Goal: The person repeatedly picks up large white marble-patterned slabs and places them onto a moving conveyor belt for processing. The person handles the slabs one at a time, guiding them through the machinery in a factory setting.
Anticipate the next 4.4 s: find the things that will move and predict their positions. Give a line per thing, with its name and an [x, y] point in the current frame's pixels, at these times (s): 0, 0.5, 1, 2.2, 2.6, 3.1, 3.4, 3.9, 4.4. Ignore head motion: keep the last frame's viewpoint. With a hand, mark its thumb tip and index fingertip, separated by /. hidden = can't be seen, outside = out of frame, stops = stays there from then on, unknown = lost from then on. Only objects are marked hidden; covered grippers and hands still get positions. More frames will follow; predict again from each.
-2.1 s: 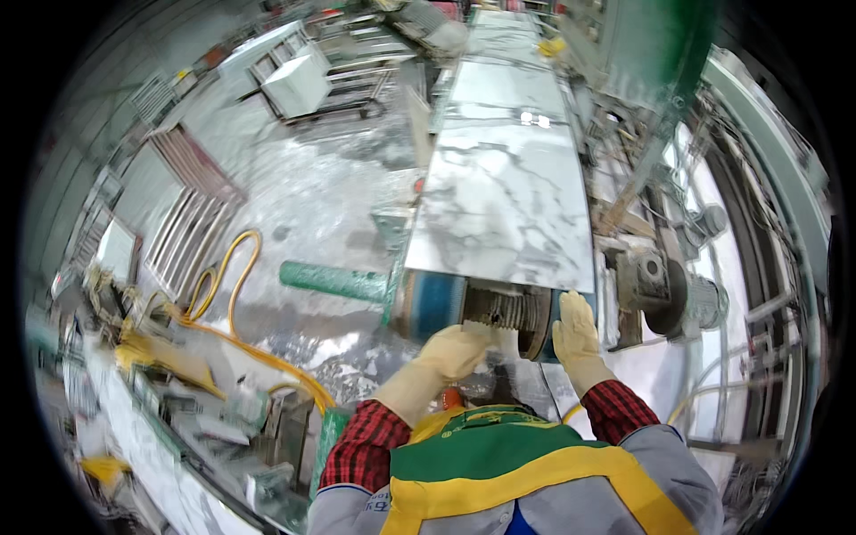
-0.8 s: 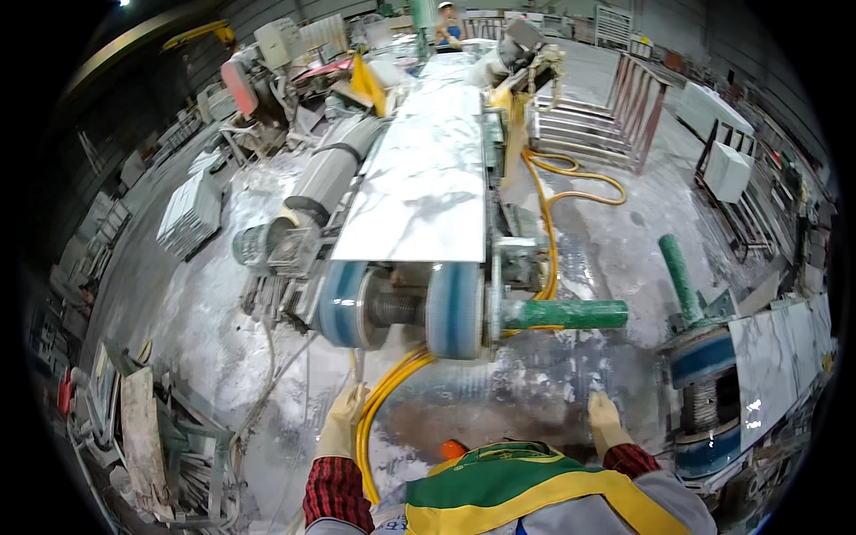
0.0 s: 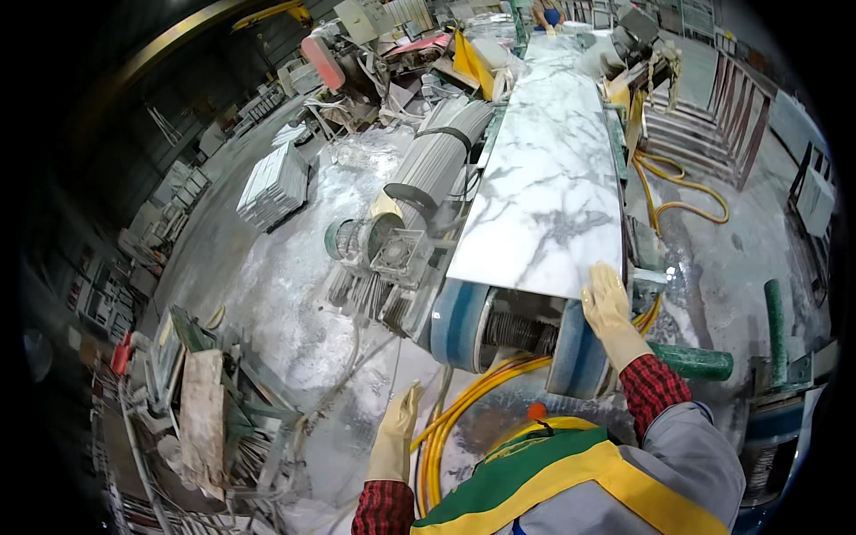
left hand: [414, 392]/[416, 383] [472, 328]/[461, 294] [501, 270]/[503, 246] [486, 259]/[489, 244] [485, 265]/[487, 249] [491, 272]/[493, 254] [491, 274]/[493, 255] [490, 277]/[493, 258] [491, 271]/[492, 251]
right hand: [584, 291]/[592, 269] [582, 279]/[592, 255] [590, 284]/[599, 261] [573, 352]/[584, 330] [571, 358]/[583, 333] [575, 370]/[590, 344] [575, 375]/[589, 345] [575, 382]/[589, 350] [576, 374]/[585, 353]

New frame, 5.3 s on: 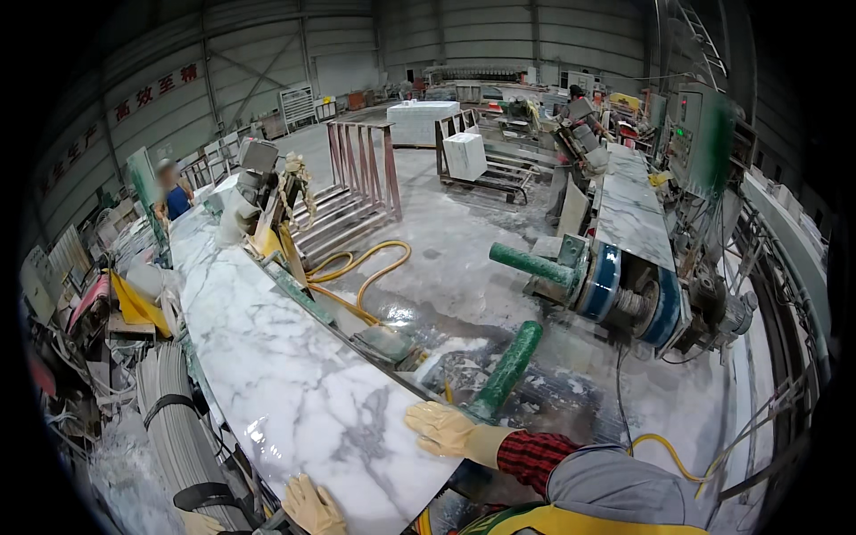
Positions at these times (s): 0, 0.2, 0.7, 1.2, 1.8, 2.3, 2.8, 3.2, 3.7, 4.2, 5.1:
white marble slab with grey veins: [350, 448] [350, 448] [350, 448] [350, 448] [375, 471] [413, 498] [412, 485] [426, 482] [554, 389] [631, 355] [638, 284]
left hand: [320, 491]/[302, 478] [320, 491]/[301, 478] [312, 492]/[296, 478] [330, 507]/[311, 492] outside/[380, 522] [420, 500]/[408, 475] [328, 448]/[305, 439] [326, 489]/[301, 494] [433, 420]/[426, 442] [540, 358]/[531, 372] [579, 287]/[569, 302]
right hand: [421, 440]/[407, 418] [414, 438]/[400, 415] [451, 455]/[439, 435] [469, 508]/[461, 500] [414, 499]/[405, 501] [479, 530]/[468, 533] [479, 534]/outside [491, 526]/[484, 521] [607, 420]/[601, 412] [668, 358]/[664, 360] [669, 358]/[665, 356]

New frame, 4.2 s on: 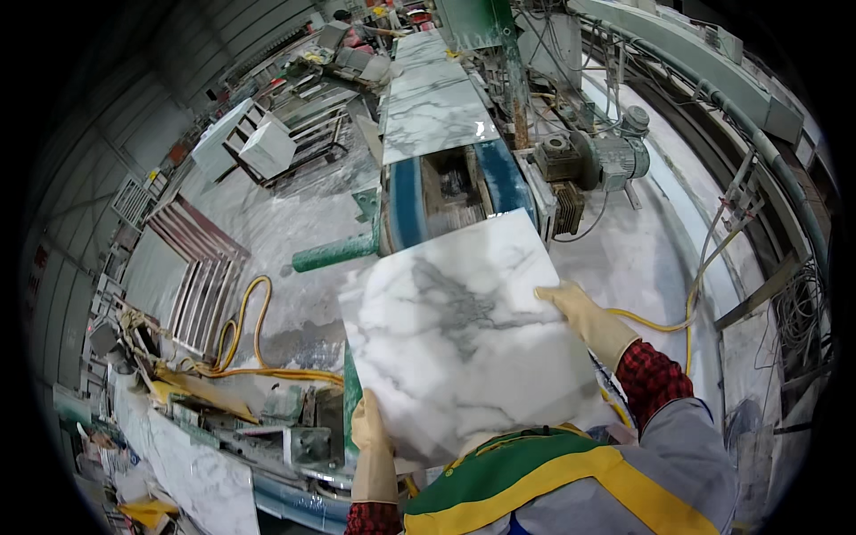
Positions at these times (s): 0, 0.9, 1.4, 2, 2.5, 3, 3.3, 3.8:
white marble slab with grey veins: [461, 334] [471, 253] [464, 227] [460, 216] [460, 215] [459, 198] stops
left hand: [364, 389]/[376, 395] [383, 259]/[388, 276] [388, 243]/[381, 243] [388, 231]/[381, 234] [388, 236]/[379, 239] [415, 219]/[404, 200] [422, 203]/[415, 186] [418, 202]/[413, 187]
right hand: [534, 288]/[534, 285] [549, 264]/[544, 260] [529, 238]/[532, 248] [524, 219]/[524, 228] [526, 221]/[525, 231] [533, 215]/[547, 222] [493, 210]/[494, 191] [489, 204]/[489, 184]

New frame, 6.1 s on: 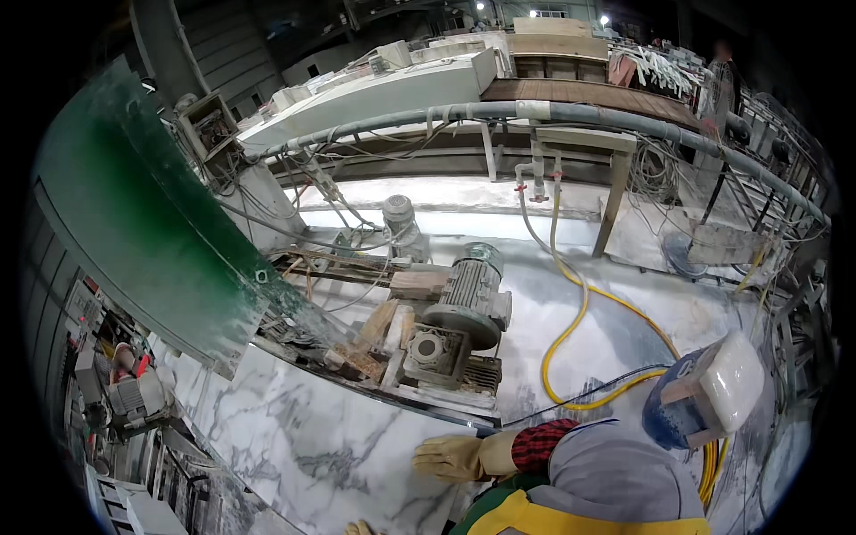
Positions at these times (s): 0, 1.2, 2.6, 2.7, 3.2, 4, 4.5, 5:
white marble slab with grey veins: [354, 461] [346, 456] [321, 511] [334, 509] [352, 499] [321, 492] stops
left hand: outside/[360, 521] [370, 533]/[351, 519] outside outside outside [720, 515]/[717, 521] [741, 524]/[740, 531] unknown
right hand: [436, 476]/[418, 467] [412, 477]/[390, 465] [409, 449]/[385, 447] [405, 445]/[382, 442] [384, 442]/[363, 442] outside unknown

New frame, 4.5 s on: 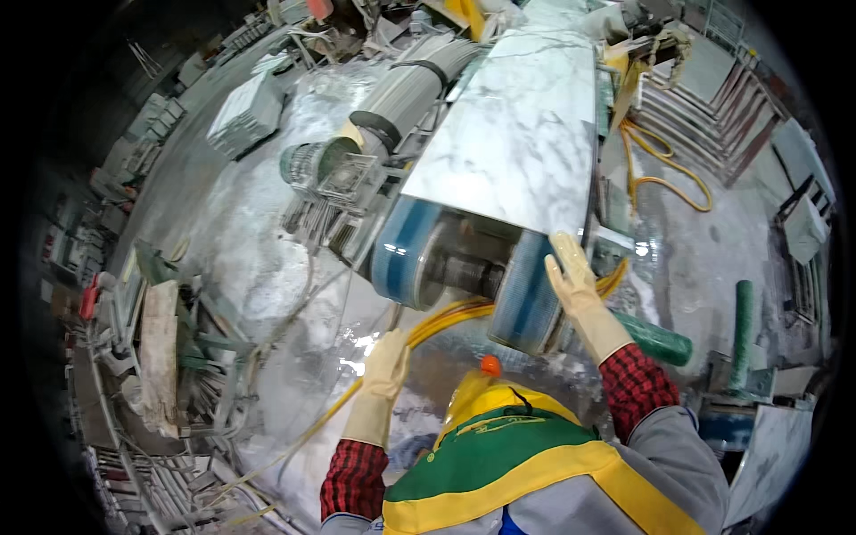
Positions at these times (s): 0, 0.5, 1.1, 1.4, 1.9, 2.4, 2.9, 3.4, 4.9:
left hand: [408, 348]/[408, 334] [392, 284]/[391, 255] [438, 206]/[435, 177] [454, 192]/[453, 169] [450, 190]/[451, 168] [448, 194]/[449, 173] [447, 195]/[449, 175] [447, 198]/[448, 176] [445, 205]/[445, 183]
right hand: [548, 261]/[555, 237] [544, 204]/[553, 186] [542, 209]/[552, 190] [552, 207]/[563, 187] [553, 206]/[563, 186] [554, 208]/[564, 187] [554, 211]/[563, 189] [554, 215]/[563, 195] [556, 228]/[562, 202]

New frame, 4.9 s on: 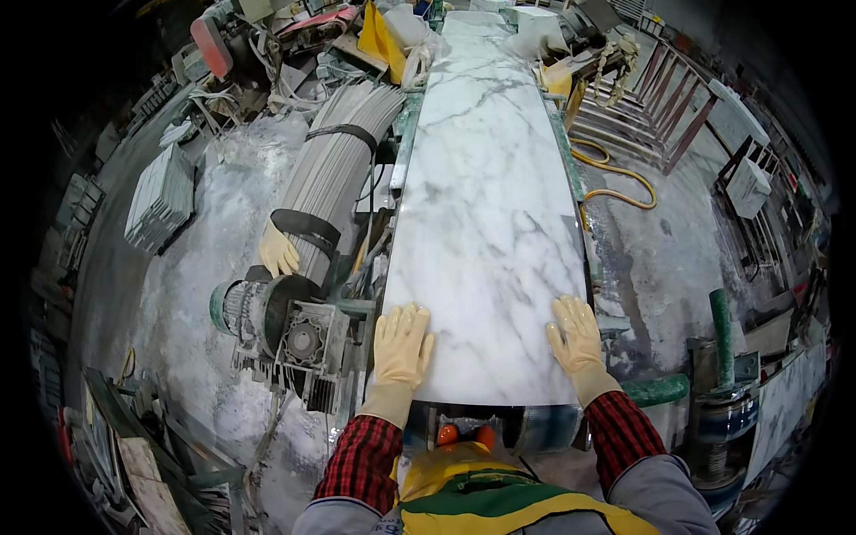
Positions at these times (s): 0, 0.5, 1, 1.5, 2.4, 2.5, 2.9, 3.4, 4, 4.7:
left hand: [429, 337]/[424, 312] [442, 352]/[435, 332] [382, 532]/[375, 527] outside outside outside [404, 534]/outside [387, 498]/[389, 492] [428, 428]/[426, 401] [449, 370]/[450, 339]
right hand: [553, 328]/[558, 302] [571, 319]/[572, 297] [571, 307]/[573, 284] [465, 320]/[466, 292] [490, 329]/[492, 302] [491, 330]/[494, 303] [476, 340]/[478, 314] [443, 389]/[436, 365] [525, 452]/[519, 435] [547, 452]/[558, 430]

